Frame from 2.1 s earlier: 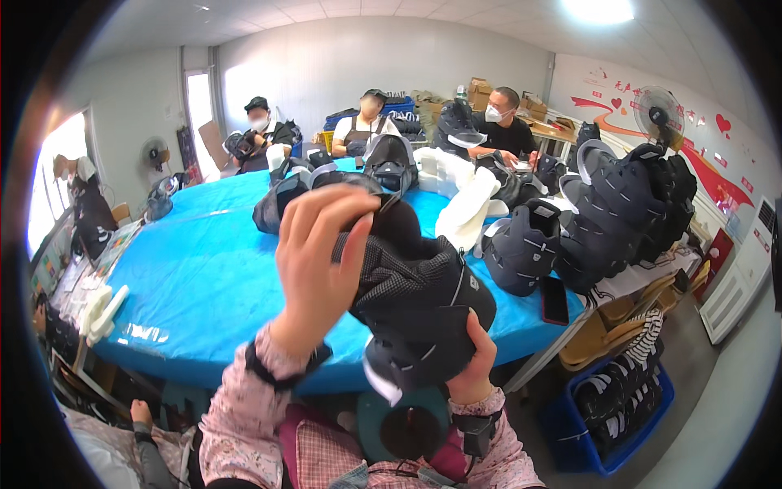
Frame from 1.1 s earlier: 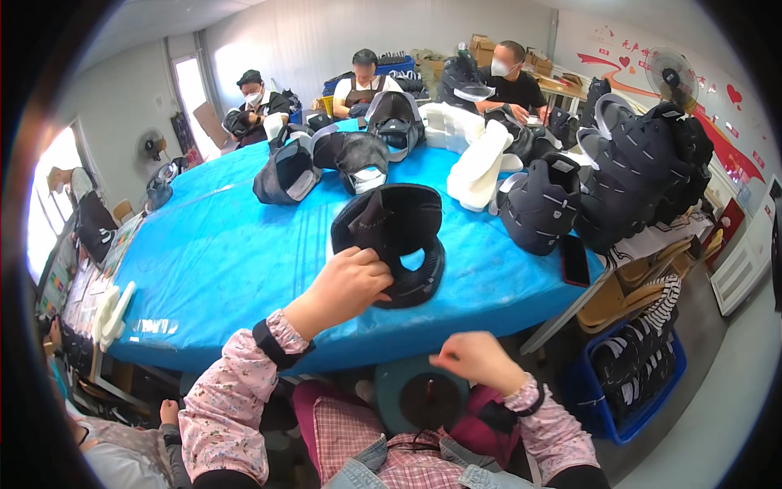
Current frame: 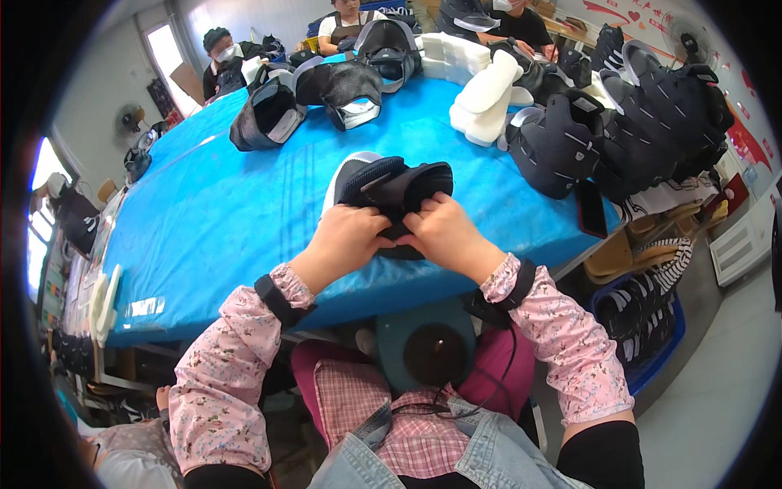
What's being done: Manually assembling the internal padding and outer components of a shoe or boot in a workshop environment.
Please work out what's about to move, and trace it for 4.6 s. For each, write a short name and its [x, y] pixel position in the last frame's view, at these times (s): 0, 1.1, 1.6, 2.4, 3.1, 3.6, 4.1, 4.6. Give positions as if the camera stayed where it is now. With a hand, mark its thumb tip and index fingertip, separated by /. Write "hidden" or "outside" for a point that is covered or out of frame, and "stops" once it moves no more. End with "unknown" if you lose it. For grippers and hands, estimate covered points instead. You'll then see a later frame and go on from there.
black boot upper with padded lining: [391, 199] [385, 204] [404, 202] [427, 303] [392, 270] [338, 298] [304, 298] [266, 318]
left hand: [389, 247]/[383, 233] [399, 241]/[394, 226] [398, 221]/[388, 199] [429, 368]/[365, 346] [384, 267]/[366, 280] [229, 245]/[280, 216] [195, 257]/[220, 236] [174, 300]/[188, 287]
right hand: [405, 245]/[415, 230] [416, 217]/[418, 215] [432, 174]/[425, 176] [414, 240]/[458, 245] [381, 202]/[394, 181] [377, 326]/[349, 298] [370, 306]/[344, 280] [382, 287]/[367, 295]

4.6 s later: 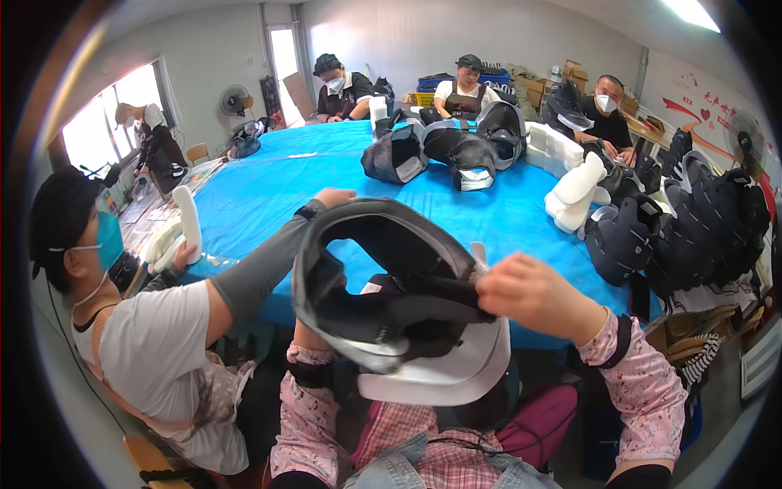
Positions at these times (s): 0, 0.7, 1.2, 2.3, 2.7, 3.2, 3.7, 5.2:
black boot upper with padded lining: [397, 300] [427, 310] [415, 326] [334, 349] [345, 346] [399, 333] [434, 343] [449, 334]
black boot upper with grey lining: [467, 158] [467, 158] [467, 158] [304, 183] [292, 223] stops
left hand: [302, 258]/[321, 254] [409, 290]/[387, 307] [359, 268]/[378, 285] [268, 328]/[273, 322] [263, 317]/[272, 318] [341, 266]/[351, 270] [380, 257]/[391, 265] [402, 237]/[417, 247]
right hand: [499, 300]/[489, 302] [441, 324]/[429, 309] [433, 332]/[420, 326] [321, 163]/[304, 155] [301, 187]/[290, 181] [395, 246]/[398, 226] [447, 301]/[450, 293] [447, 226]/[460, 207]

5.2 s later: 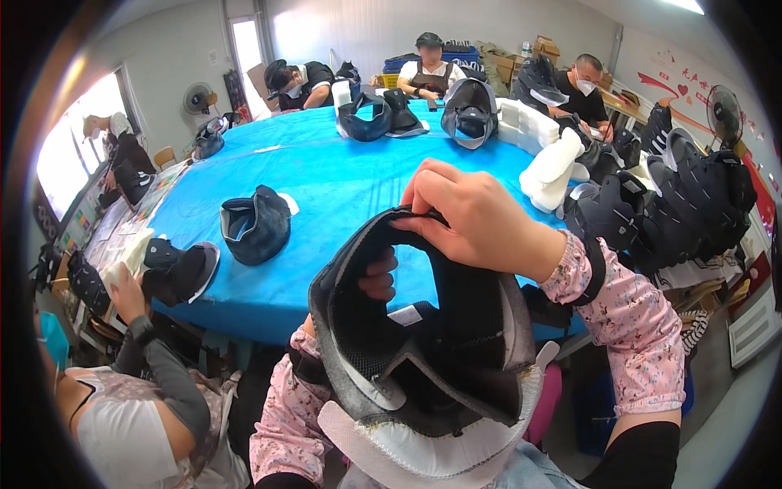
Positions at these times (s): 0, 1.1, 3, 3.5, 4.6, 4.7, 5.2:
black boot upper with padded lining: [422, 342] [436, 346] [420, 280] [413, 276] [428, 260] [424, 260] [434, 253]
left hand: [362, 239]/[379, 248] [402, 235]/[423, 242] [466, 281]/[460, 271] [442, 234]/[442, 212] [440, 247]/[428, 229] [423, 275]/[406, 253] [450, 233]/[439, 220]
right hand: [408, 226]/[422, 203] [439, 237]/[445, 216] [480, 258]/[479, 265] [467, 264]/[471, 264] [459, 240]/[466, 237] [458, 240]/[466, 235] [468, 242]/[469, 224]

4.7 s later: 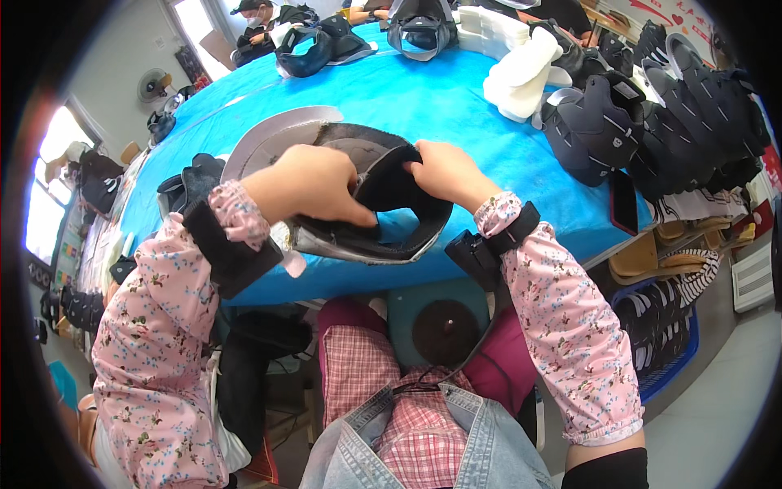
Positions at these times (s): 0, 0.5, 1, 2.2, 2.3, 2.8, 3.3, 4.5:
black boot upper with padded lining: [360, 196] [366, 187] [351, 197] [352, 204] [353, 202] [344, 225] [381, 176] [378, 203]
left hand: [354, 216]/[334, 192] [376, 160]/[364, 145] [346, 151]/[337, 140] [328, 162]/[313, 156] [317, 140]/[300, 145] [342, 144]/[330, 132] [273, 174]/[267, 154] [316, 172]/[310, 171]
right hand: [404, 165]/[416, 157] [413, 166]/[414, 143] [404, 157]/[402, 153] [379, 156]/[389, 157] [382, 155]/[394, 156] [364, 192]/[397, 193] [438, 178]/[426, 221] [430, 249]/[414, 232]

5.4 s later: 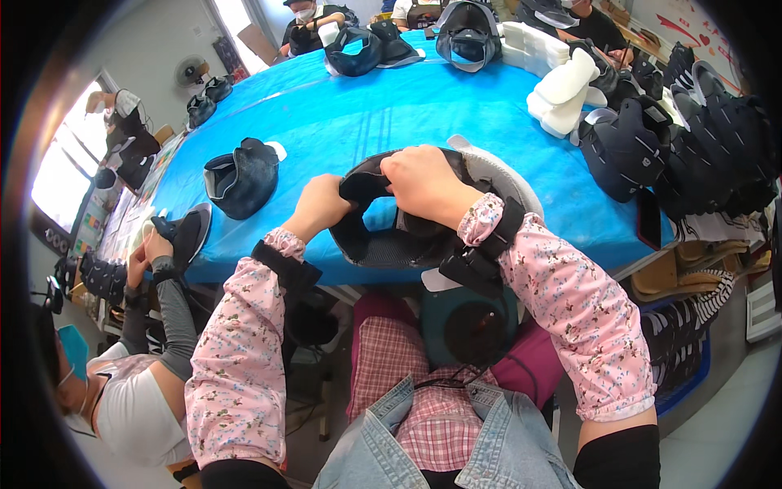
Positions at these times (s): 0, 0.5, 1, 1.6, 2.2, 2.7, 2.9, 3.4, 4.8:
black boot upper with padded lining: [409, 218] [420, 217] [427, 222] [431, 223] [435, 210] [432, 209] [433, 209] [440, 221] [407, 157]
left hand: [356, 203]/[347, 194] [368, 192]/[364, 178] [378, 189]/[370, 179] [390, 194]/[388, 172] [395, 166]/[385, 161] [392, 169]/[379, 172] [392, 169]/[382, 171] [430, 170]/[403, 168] [379, 184]/[390, 170]
right hand: [390, 185]/[396, 177] [395, 173]/[406, 166] [390, 186]/[396, 182] [394, 168]/[410, 160] [420, 207]/[437, 185] [440, 173]/[452, 171] [443, 167]/[454, 164] [439, 166]/[449, 157] [427, 242]/[434, 194]

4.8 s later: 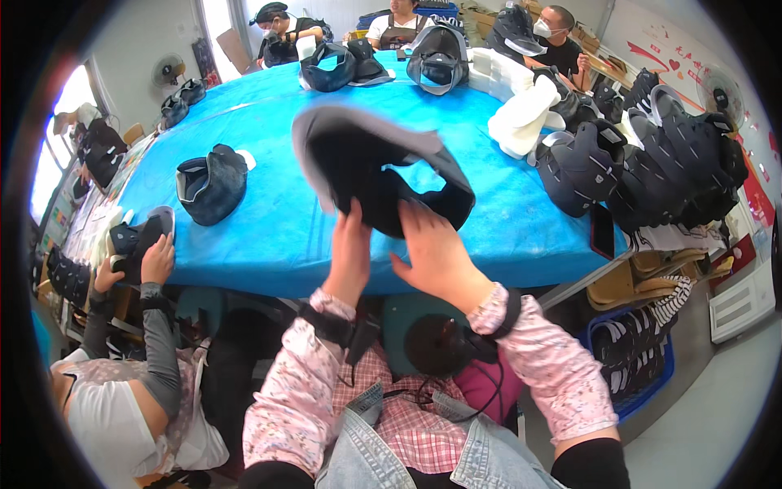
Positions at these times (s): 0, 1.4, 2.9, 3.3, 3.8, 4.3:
black boot upper with padded lining: [381, 171] [429, 157] [474, 214] [470, 216] [454, 213] [491, 222]
left hand: [353, 194]/[363, 182] [378, 228]/[375, 214] [423, 255]/[449, 221] [428, 269]/[440, 225] [442, 278]/[450, 269] [435, 263]/[407, 195]
right hand: [396, 251]/[404, 207] [431, 249]/[426, 223] [448, 268]/[463, 229] [460, 269]/[471, 225] [433, 274]/[426, 247] [525, 262]/[527, 231]

